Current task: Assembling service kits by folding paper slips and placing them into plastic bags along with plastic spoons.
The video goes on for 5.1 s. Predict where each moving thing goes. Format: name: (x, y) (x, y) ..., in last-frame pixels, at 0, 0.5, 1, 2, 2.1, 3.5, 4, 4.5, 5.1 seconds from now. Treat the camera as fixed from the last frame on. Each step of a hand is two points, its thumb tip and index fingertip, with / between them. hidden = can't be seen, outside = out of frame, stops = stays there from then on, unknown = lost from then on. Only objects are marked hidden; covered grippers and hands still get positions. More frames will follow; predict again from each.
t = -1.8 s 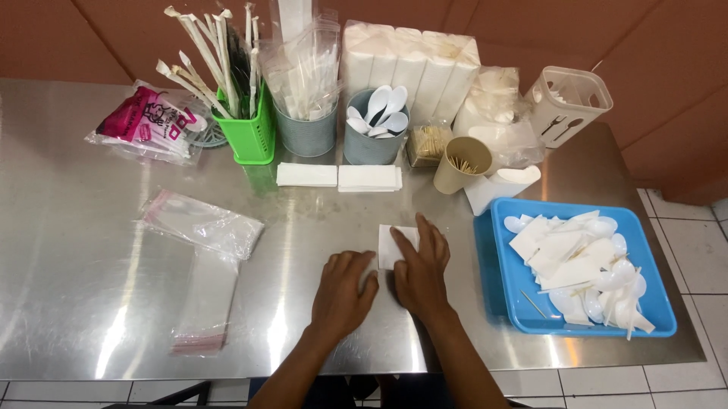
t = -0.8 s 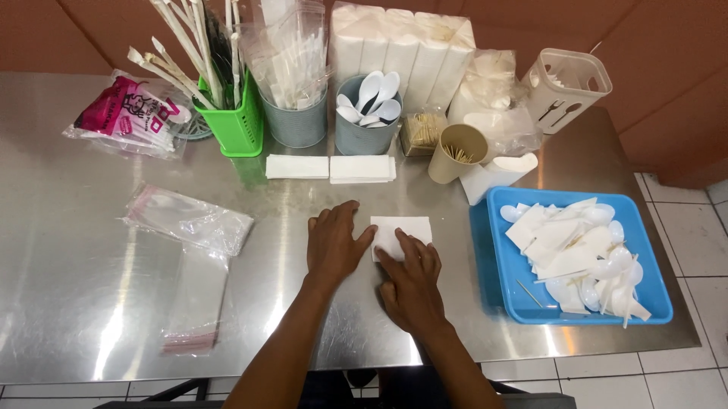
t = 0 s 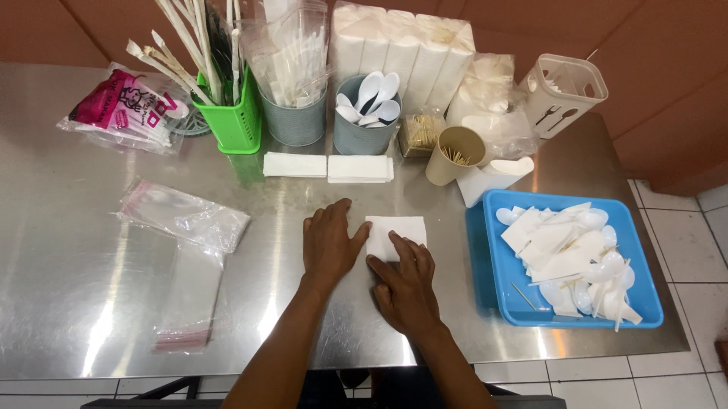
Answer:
left hand: (366, 224)/(349, 205) (365, 225)/(352, 211) (360, 227)/(357, 223) (362, 243)/(364, 211) (362, 246)/(365, 214) (356, 247)/(357, 234) (358, 290)/(369, 270) stops
right hand: (384, 284)/(369, 262) (383, 284)/(367, 266) (383, 284)/(366, 261) (389, 282)/(376, 258) (392, 281)/(380, 257) (387, 284)/(367, 273) (373, 275)/(373, 243) (371, 275)/(385, 236) (390, 261)/(404, 225)

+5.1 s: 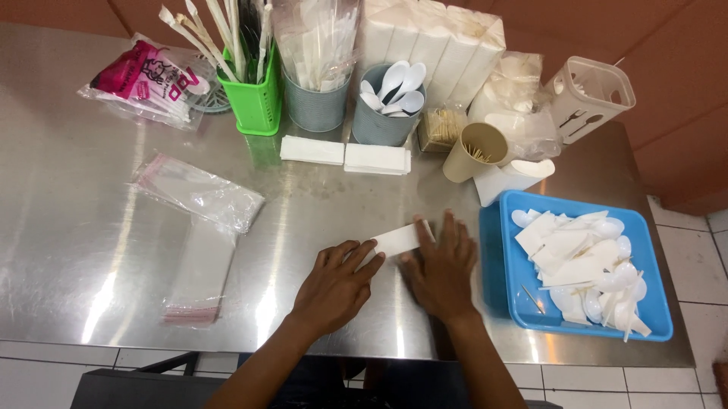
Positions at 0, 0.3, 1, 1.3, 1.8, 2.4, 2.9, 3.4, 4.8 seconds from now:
left hand: (367, 279)/(383, 260) (367, 278)/(382, 259) (367, 278)/(382, 258) (364, 274)/(378, 241) (364, 273)/(376, 235) (363, 273)/(374, 234) (362, 274)/(370, 231) (362, 277)/(368, 232) (363, 276)/(372, 242)
right hand: (400, 252)/(417, 216) (395, 255)/(409, 222) (390, 258)/(397, 227) (415, 244)/(424, 218) (397, 253)/(405, 226) (385, 257)/(392, 228) (371, 280)/(375, 244) (376, 294)/(382, 265) (376, 290)/(380, 261)

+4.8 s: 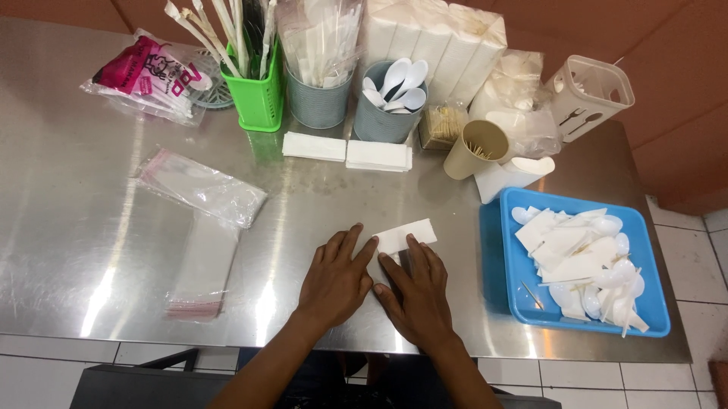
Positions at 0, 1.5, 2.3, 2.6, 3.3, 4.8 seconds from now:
left hand: (365, 273)/(374, 240) (369, 275)/(379, 248) (370, 276)/(383, 256) stops
right hand: (378, 287)/(383, 258) (380, 265)/(386, 231) (413, 231)/(418, 206) (390, 250)/(393, 218) (414, 230)/(421, 204) (411, 234)/(416, 207)

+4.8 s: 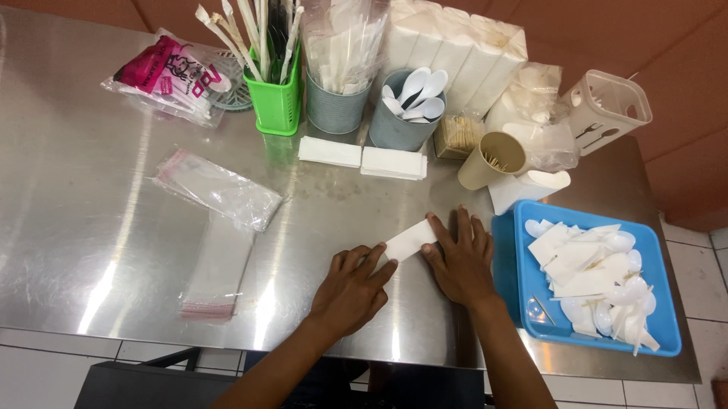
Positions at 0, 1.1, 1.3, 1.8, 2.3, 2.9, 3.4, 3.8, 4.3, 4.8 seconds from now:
left hand: (381, 284)/(395, 264) (378, 282)/(384, 239) (376, 281)/(384, 240) (375, 281)/(382, 238) (377, 282)/(380, 237) (373, 283)/(392, 252) (381, 282)/(397, 261) (379, 282)/(394, 264) (376, 283)/(394, 263) (376, 285)/(389, 256)
right hand: (423, 243)/(429, 216) (391, 271)/(392, 235) (394, 268)/(396, 233) (408, 268)/(411, 231) (387, 299)/(390, 262) (397, 299)/(395, 265) (386, 279)/(389, 242) (411, 254)/(419, 223) (395, 269)/(398, 231) (422, 249)/(435, 215)

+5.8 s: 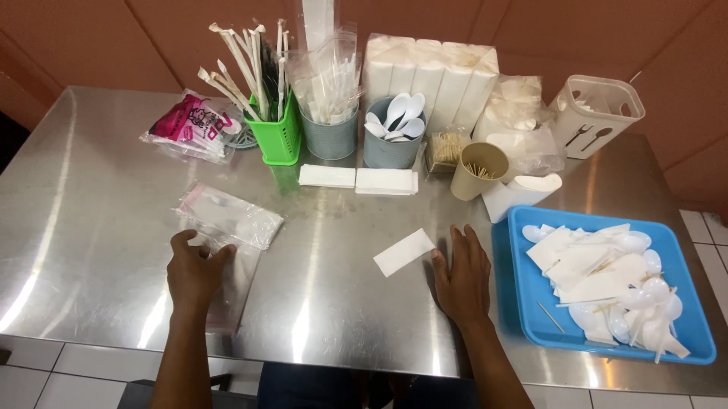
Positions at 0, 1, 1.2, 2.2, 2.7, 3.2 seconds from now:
small clear plastic bag: (225, 284) (328, 288) (353, 278) (350, 262) (343, 264) (350, 269)
left hand: (229, 250)/(191, 237) (294, 253)/(301, 239) (320, 250)/(327, 236) (376, 274)/(372, 269) (377, 275)/(376, 271) (358, 264)/(359, 267)
right hand: (434, 249)/(451, 227) (441, 282)/(435, 266) (397, 298)/(390, 281) (392, 287)/(389, 272) (388, 282)/(387, 287) (385, 290)/(384, 285)

